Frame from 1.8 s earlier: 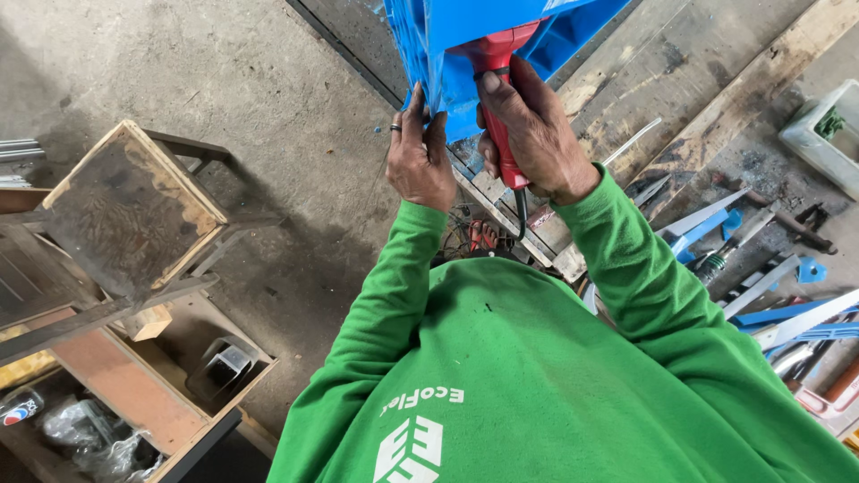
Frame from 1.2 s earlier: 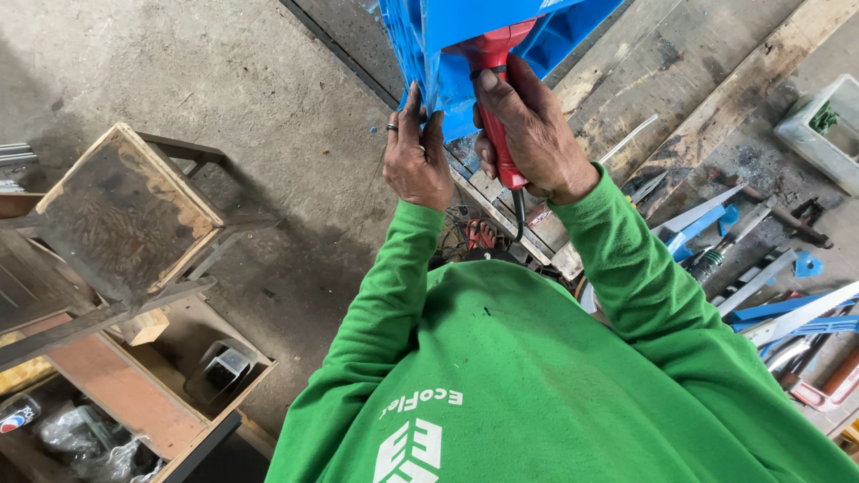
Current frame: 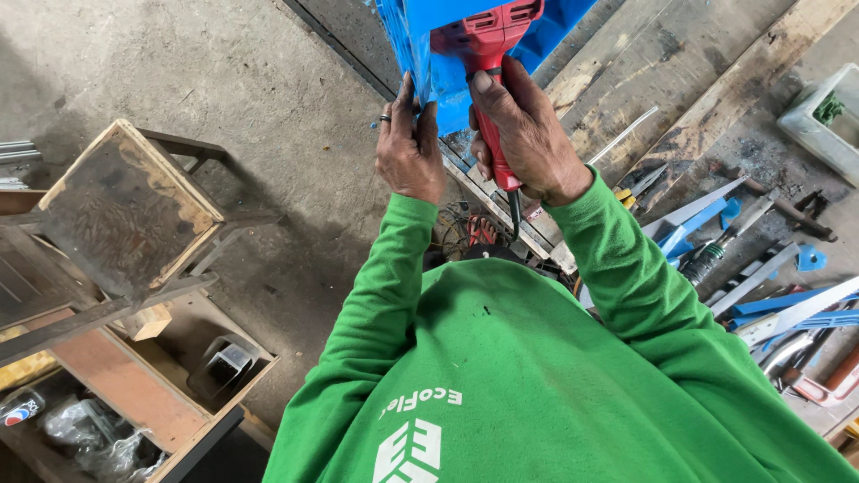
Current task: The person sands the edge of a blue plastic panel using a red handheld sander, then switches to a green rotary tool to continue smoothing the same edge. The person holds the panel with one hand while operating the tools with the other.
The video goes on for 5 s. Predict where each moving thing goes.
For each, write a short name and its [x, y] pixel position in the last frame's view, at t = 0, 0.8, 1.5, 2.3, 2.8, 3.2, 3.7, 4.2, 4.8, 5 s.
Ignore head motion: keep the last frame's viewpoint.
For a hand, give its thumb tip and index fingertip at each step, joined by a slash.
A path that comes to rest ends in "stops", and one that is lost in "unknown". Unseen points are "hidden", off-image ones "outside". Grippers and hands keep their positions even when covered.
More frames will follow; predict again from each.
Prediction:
red heat gun: [486, 48] [497, 53] [517, 81] [518, 82] [513, 105] [507, 105] [507, 107] [501, 107] stops
left hand: [430, 102]/[405, 74] [437, 106]/[413, 74] [443, 110]/[419, 75] [443, 110]/[420, 76] [435, 116]/[413, 83] [430, 122]/[409, 90] [427, 125]/[406, 91] [426, 127]/[405, 96] stops
right hand: [484, 79]/[475, 71] [492, 96]/[484, 89] [514, 130]/[503, 116] [515, 129]/[502, 115] [510, 159]/[502, 139] [502, 156]/[494, 130] [498, 156]/[489, 133] [488, 146]/[481, 127] [478, 139]/[473, 125] [478, 140]/[472, 125]

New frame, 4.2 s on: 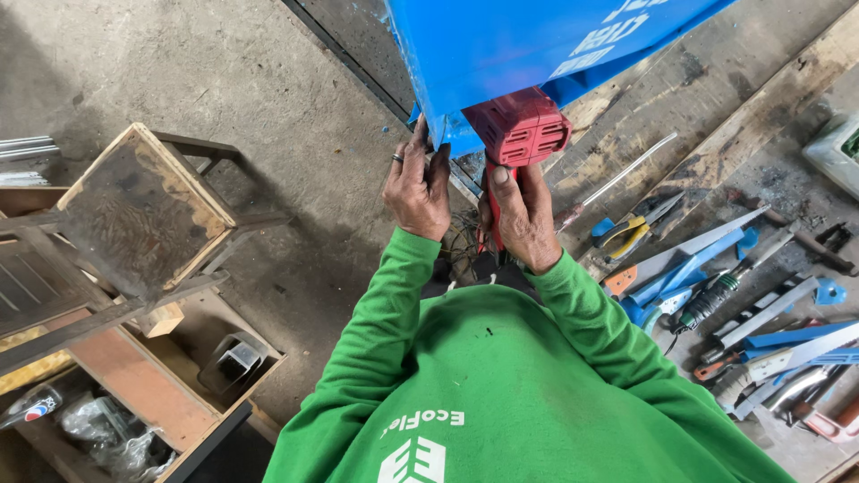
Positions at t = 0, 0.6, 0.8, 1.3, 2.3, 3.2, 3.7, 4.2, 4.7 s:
red heat gun: [517, 133] [510, 129] [511, 130] [506, 130] [490, 133] [498, 155] stops
left hand: [442, 148]/[422, 119] [438, 150]/[418, 120] [439, 151]/[417, 121] [454, 183]/[450, 169] [449, 152]/[455, 120] [486, 196]/[457, 153] [485, 193]/[454, 151] [457, 195]/[466, 155] [464, 199]/[462, 151]
right hand: [503, 171]/[497, 150] [494, 164]/[488, 148] [493, 164]/[488, 148] [490, 166]/[484, 152] [484, 172]/[477, 136] [507, 210]/[498, 181] [506, 208]/[497, 177] [500, 214]/[498, 184] [502, 215]/[499, 184]

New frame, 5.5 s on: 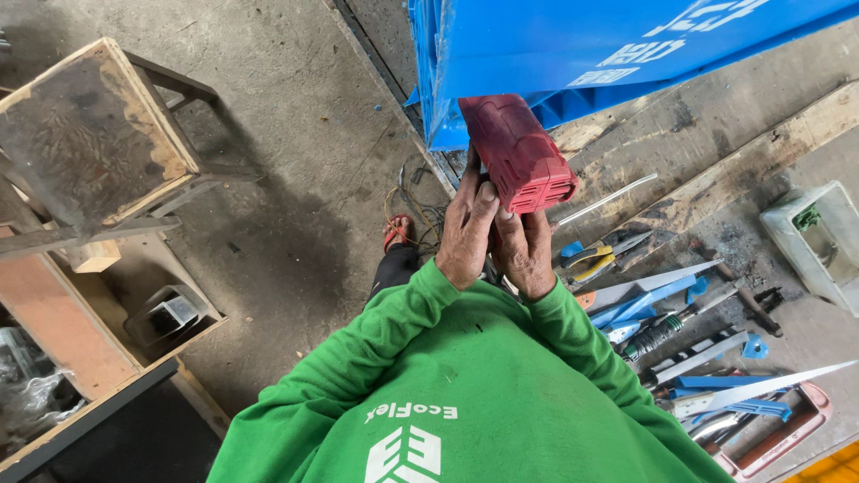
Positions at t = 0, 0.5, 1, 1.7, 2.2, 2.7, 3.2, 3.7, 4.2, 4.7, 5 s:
left hand: [488, 187]/[477, 138] [485, 189]/[474, 140] [479, 187]/[469, 138] [477, 160]/[478, 117] [475, 156]/[487, 127] [475, 155]/[481, 118] [476, 155]/[479, 117] [477, 156]/[485, 122] [479, 158]/[491, 126] [482, 162]/[496, 137] [482, 159]/[497, 132]
right hand: [508, 209]/[506, 178] [509, 211]/[504, 179] [501, 207]/[497, 178] [499, 185]/[494, 154] [498, 181]/[493, 151] [499, 181]/[496, 150] [498, 182]/[494, 153] [498, 182]/[495, 150] [499, 183]/[497, 154] stops

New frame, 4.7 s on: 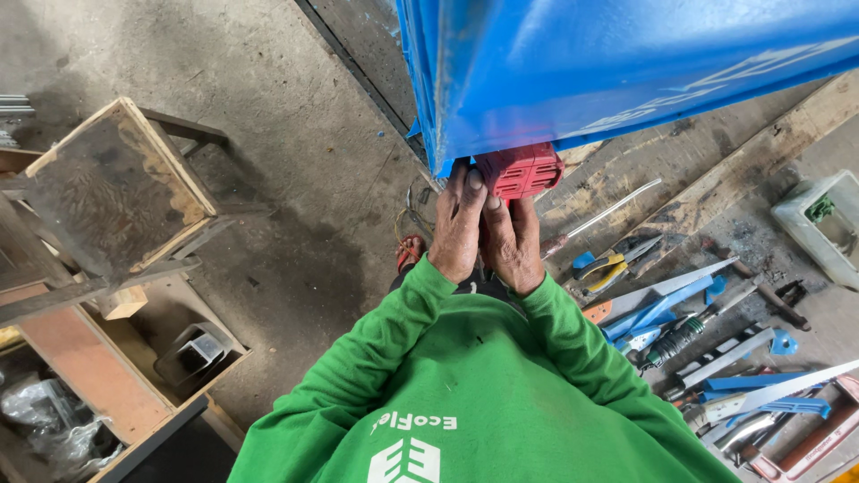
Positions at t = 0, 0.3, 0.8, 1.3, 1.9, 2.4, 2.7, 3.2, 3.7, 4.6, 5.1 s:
left hand: [475, 179]/[488, 153] [475, 176]/[489, 148] [473, 181]/[485, 152] [473, 183]/[478, 148] [471, 185]/[477, 149] [472, 182]/[479, 148] [474, 200]/[473, 155] [477, 215]/[473, 167] [487, 209]/[476, 160] [487, 192]/[491, 155] [476, 179]/[491, 151]
right hand: [496, 201]/[494, 172] [497, 200]/[493, 175] [498, 204]/[495, 176] [497, 204]/[494, 179] [497, 206]/[494, 177] [496, 203]/[492, 174] [501, 219]/[495, 188] [499, 230]/[495, 200] [508, 226]/[506, 192] [504, 215]/[500, 187] [495, 202]/[494, 172]

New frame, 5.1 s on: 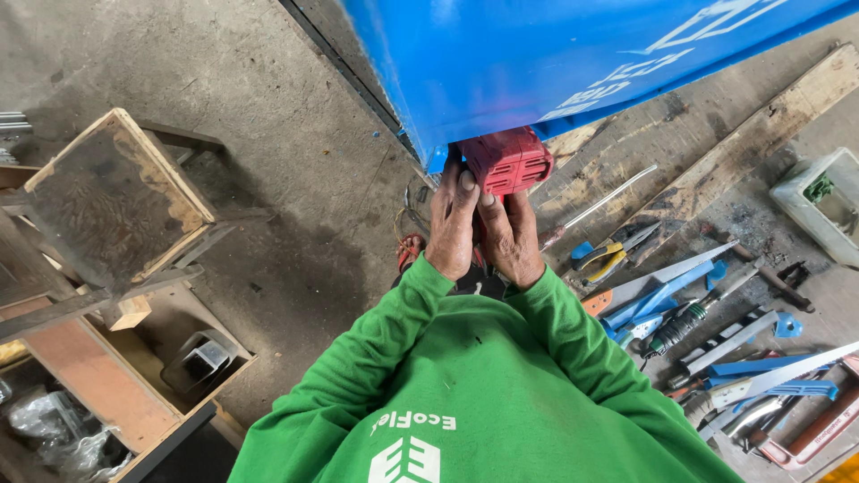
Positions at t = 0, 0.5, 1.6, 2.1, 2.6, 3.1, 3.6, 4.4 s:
red heat gun: [503, 158] [509, 160] [500, 165] [491, 163] [476, 151] [507, 189] [508, 303] [581, 441]
left hand: [467, 176]/[483, 147] [473, 179]/[481, 143] [477, 208]/[461, 156] [466, 203]/[452, 152] [447, 180]/[456, 146] [491, 240]/[484, 175] [465, 334]/[495, 279] [588, 456]/[580, 429]
right hand: [489, 198]/[487, 167] [494, 197]/[491, 171] [500, 221]/[496, 193] [490, 215]/[484, 187] [469, 193]/[463, 167] [500, 247]/[499, 218] [447, 343]/[485, 309] [528, 434]/[547, 439]

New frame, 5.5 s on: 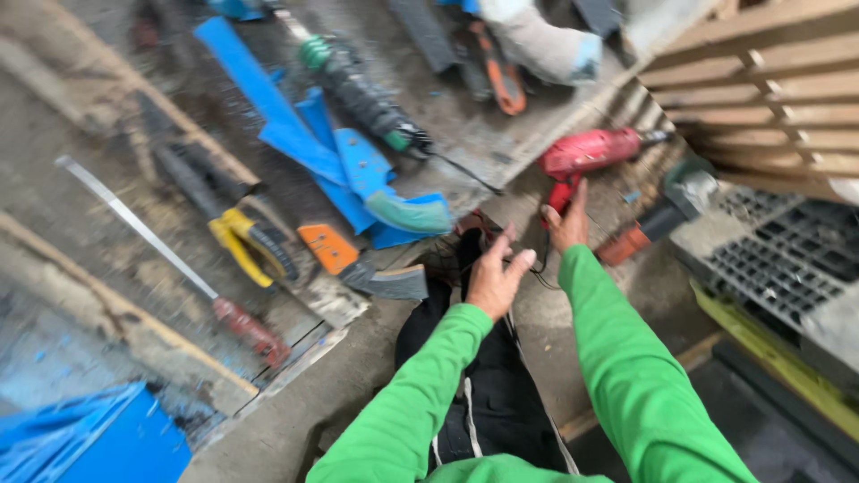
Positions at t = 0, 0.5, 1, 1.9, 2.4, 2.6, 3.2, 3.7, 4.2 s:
red heat gun: [591, 153] [631, 170] [599, 229] [599, 229] [599, 229] [599, 229] [599, 229] hidden hidden
green-handled soldering tool wrapped in black cord: [346, 83] [346, 83] [460, 101] outside outside outside outside outside outside
left hand: [530, 257]/[509, 227] [541, 262]/[521, 232] [521, 341]/[526, 322] outside outside outside outside outside [107, 478]/[111, 472]
right hand: [544, 207]/[588, 177] [561, 179]/[618, 169] [474, 173]/[492, 127] outside outside outside outside outside outside

